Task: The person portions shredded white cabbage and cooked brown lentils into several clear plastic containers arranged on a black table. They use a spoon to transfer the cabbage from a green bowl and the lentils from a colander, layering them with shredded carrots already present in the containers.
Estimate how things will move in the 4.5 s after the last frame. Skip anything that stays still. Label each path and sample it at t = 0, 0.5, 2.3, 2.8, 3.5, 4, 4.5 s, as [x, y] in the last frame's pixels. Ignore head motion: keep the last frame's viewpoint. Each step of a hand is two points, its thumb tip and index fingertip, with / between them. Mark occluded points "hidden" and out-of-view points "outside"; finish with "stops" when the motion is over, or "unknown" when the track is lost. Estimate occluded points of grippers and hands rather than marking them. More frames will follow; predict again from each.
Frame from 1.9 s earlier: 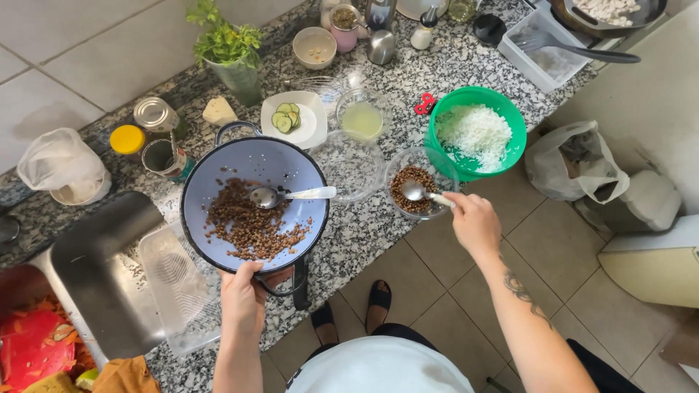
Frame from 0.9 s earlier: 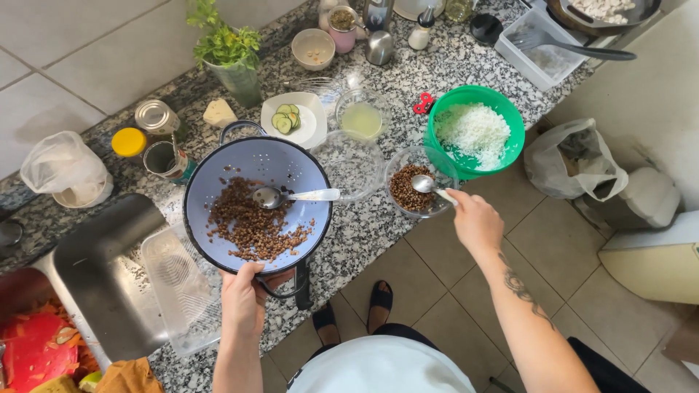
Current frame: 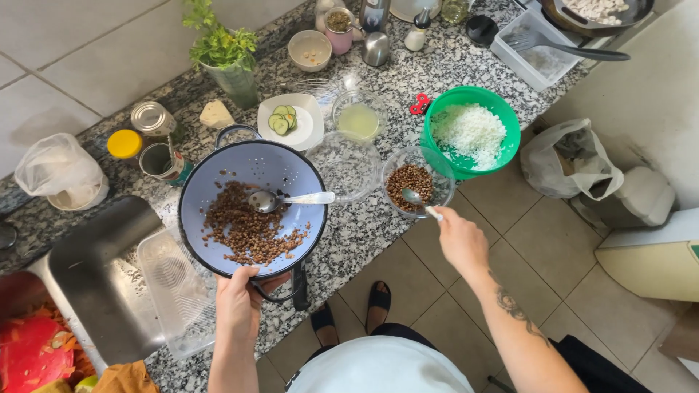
pale blue enamel colander with lentils: [252, 210] [248, 206] hidden outside outside [649, 390] outside
cream-handled spoon: [426, 206] [448, 208] outside outside outside outside outside
all-metal spoon: [292, 200] [288, 195] hidden outside outside outside outside
round clear plastic tub of lentils: [417, 182] [417, 182] outside outside hidden hidden hidden
left hand: [253, 268]/[234, 251] [251, 264]/[237, 269] unknown
right hand: [446, 217]/[437, 210] [460, 226]/[459, 213] outside outside outside outside outside

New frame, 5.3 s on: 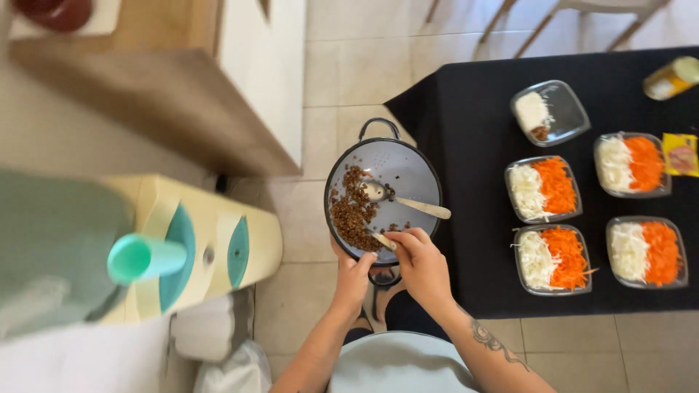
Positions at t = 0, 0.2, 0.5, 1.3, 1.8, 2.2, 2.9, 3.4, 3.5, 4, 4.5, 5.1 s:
pale blue enamel colander with lentils: [382, 202] [406, 161] [447, 97] outside outside outside [546, 8] [548, 2] [549, 5] outside [559, 6] outside
cream-handled spoon: [381, 238] [399, 189] [455, 114] [578, 72] [548, 140] [553, 135] outside [555, 24] [539, 35] [525, 20] [592, 61] [551, 137]
all-metal spoon: [405, 201] [426, 164] [468, 109] [554, 21] [563, 3] [561, 6] [552, 15] [557, 19] [562, 22] [571, 17] [573, 25] [560, 13]
left hand: [379, 253]/[334, 224] [388, 206]/[357, 172] [420, 129]/[406, 109] [504, 8]/[511, 4] outside outside [500, 12]/[511, 2] [503, 8]/outside [504, 10]/outside [517, 5]/outside [518, 14]/[523, 8] outside
right hand: [395, 243]/[386, 237] [412, 197]/[403, 187] [469, 130]/[464, 119] [579, 83]/[583, 78] [536, 156]/[552, 144] [541, 157]/[557, 137] [558, 3]/outside [544, 48]/[550, 30] [533, 53]/[540, 41] [527, 34]/[528, 28] [589, 74]/[596, 67] [546, 150]/[553, 138]

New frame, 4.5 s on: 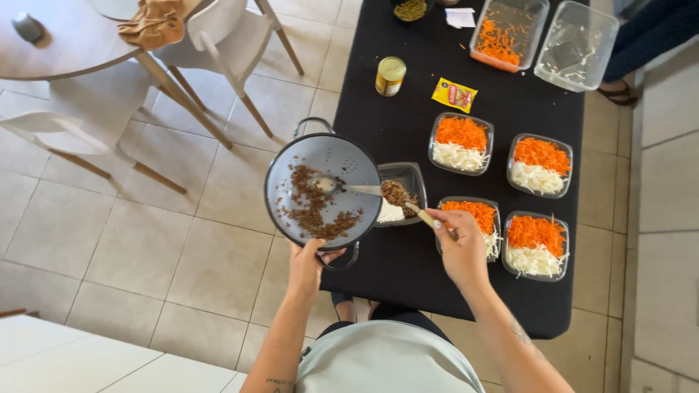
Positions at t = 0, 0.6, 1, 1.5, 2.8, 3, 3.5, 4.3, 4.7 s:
pale blue enamel colander with lentils: [323, 192] [300, 199] [301, 200] [304, 202] [317, 202] [316, 202] [306, 200] [266, 211] [270, 210]
cream-handled spoon: [418, 212] [430, 216] [431, 219] [439, 210] [327, 240] [324, 242] [385, 216] [432, 217] [430, 223]
all-metal spoon: [349, 187] [330, 192] [331, 194] [334, 195] [343, 201] [344, 202] [333, 198] [301, 206] [305, 206]
left hand: [322, 242]/[305, 218] [302, 248]/[285, 225] [303, 250]/[286, 225] [305, 251]/[290, 228] [320, 256]/[280, 229] [318, 255]/[284, 230] [312, 251]/[289, 228] [277, 261]/[251, 240] [280, 260]/[258, 239]
right hand: [435, 224]/[426, 211] [444, 227]/[433, 215] [447, 231]/[436, 218] [455, 226]/[443, 214] [337, 246]/[330, 239] [337, 246]/[329, 238] [404, 228]/[398, 218] [445, 230]/[435, 218] [448, 238]/[436, 225]

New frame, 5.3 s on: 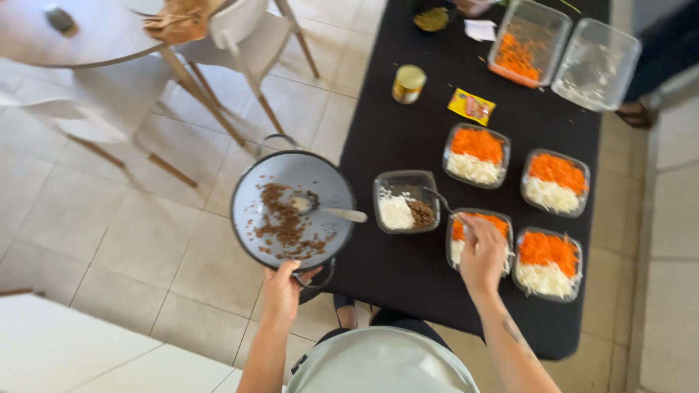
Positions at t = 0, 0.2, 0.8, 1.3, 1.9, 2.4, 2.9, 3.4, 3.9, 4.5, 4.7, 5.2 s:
pale blue enamel colander with lentils: [293, 211] [308, 209] [316, 213] [322, 211] [330, 213] [300, 208] [297, 206] [297, 206] [297, 210] [318, 213] stops
cream-handled spoon: [449, 210] [345, 214] [322, 208] [340, 242] [322, 231] [438, 228] [443, 227] [438, 230] [438, 231] [332, 217] [340, 240] [322, 259]
all-metal spoon: [328, 211] [336, 209] [319, 205] [345, 213] [356, 218] [331, 209] [331, 208] [329, 208] [329, 211] [324, 207] [344, 214] [343, 218]
left hand: [297, 261]/[282, 239] [308, 262]/[294, 239] [313, 264]/[294, 239] [318, 263]/[286, 238] [327, 264]/[297, 239] [308, 257]/[284, 232] [304, 255]/[274, 233] [302, 256]/[273, 233] [302, 259]/[274, 235] [316, 266]/[298, 239] [314, 264]/[284, 237] [322, 267]/[277, 243]
right hand: [464, 227]/[453, 217] [376, 222]/[357, 217] [347, 222]/[328, 210] [358, 254]/[349, 244] [342, 241]/[335, 233] [451, 238]/[446, 227] [460, 242]/[449, 232] [450, 242]/[444, 234] [447, 242]/[443, 234] [355, 232]/[337, 223] [363, 247]/[347, 241] [338, 267]/[332, 260]

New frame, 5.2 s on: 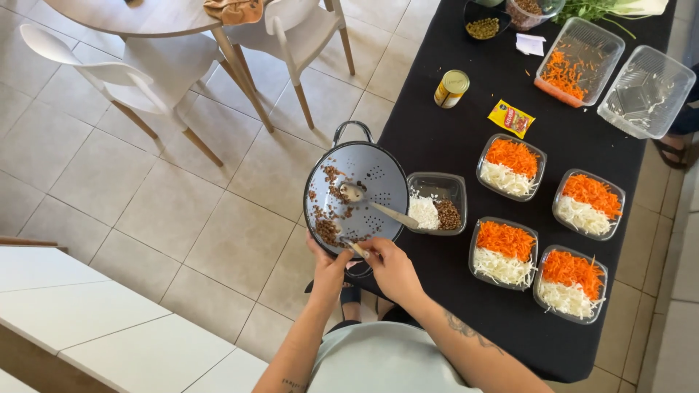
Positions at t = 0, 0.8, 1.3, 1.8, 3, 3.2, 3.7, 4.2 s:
pale blue enamel colander with lentils: [356, 200] [337, 200] [327, 197] [325, 199] [362, 222] [431, 249] outside outside
cream-handled spoon: [352, 245] [472, 234] [470, 236] [465, 236] [502, 246] [545, 292] outside outside
all-metal spoon: [379, 206] [365, 205] [358, 202] [356, 205] [394, 236] [458, 272] outside hidden
left hand: [353, 250]/[310, 222] [335, 248]/[304, 222] [326, 247]/[301, 226] [325, 249]/[296, 224] [346, 268]/[325, 234] [400, 289]/[387, 253] outside/[619, 374] outside
right hand: [367, 254]/[361, 247] [481, 243]/[475, 234] [479, 248]/[472, 236] [475, 249]/[469, 242] [506, 267]/[505, 255] [557, 315]/[554, 295] outside outside

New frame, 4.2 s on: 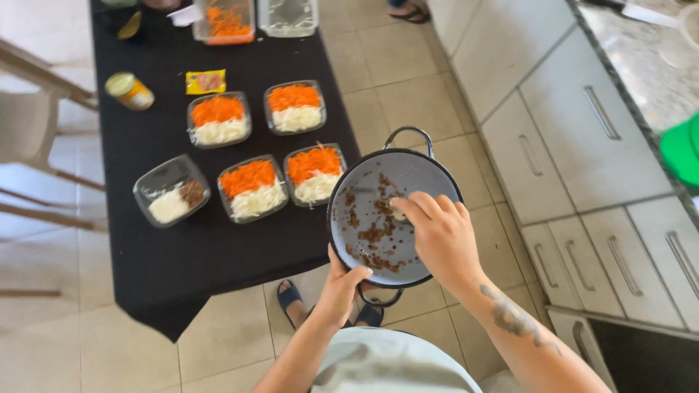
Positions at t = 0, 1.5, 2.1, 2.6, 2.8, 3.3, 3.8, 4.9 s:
pale blue enamel colander with lentils: [395, 217] [91, 227] outside outside outside outside outside [428, 159]
cream-handled spoon: [398, 210] [95, 251] [192, 202] [196, 203] [194, 204] [199, 204] [196, 201] [446, 170]
all-metal spoon: hidden [119, 227] [21, 259] [31, 257] [34, 257] [33, 257] [37, 258] [443, 157]
left hand: [368, 269]/[344, 230] [90, 290]/[46, 274] outside outside outside outside [0, 327]/outside [408, 188]/[383, 169]
right hand: [430, 223]/[398, 210] [110, 259]/[108, 251] [205, 209]/[196, 200] [207, 209]/[202, 203] [207, 211]/[201, 205] [212, 213]/[205, 206] [208, 210]/[203, 203] [461, 188]/[449, 172]

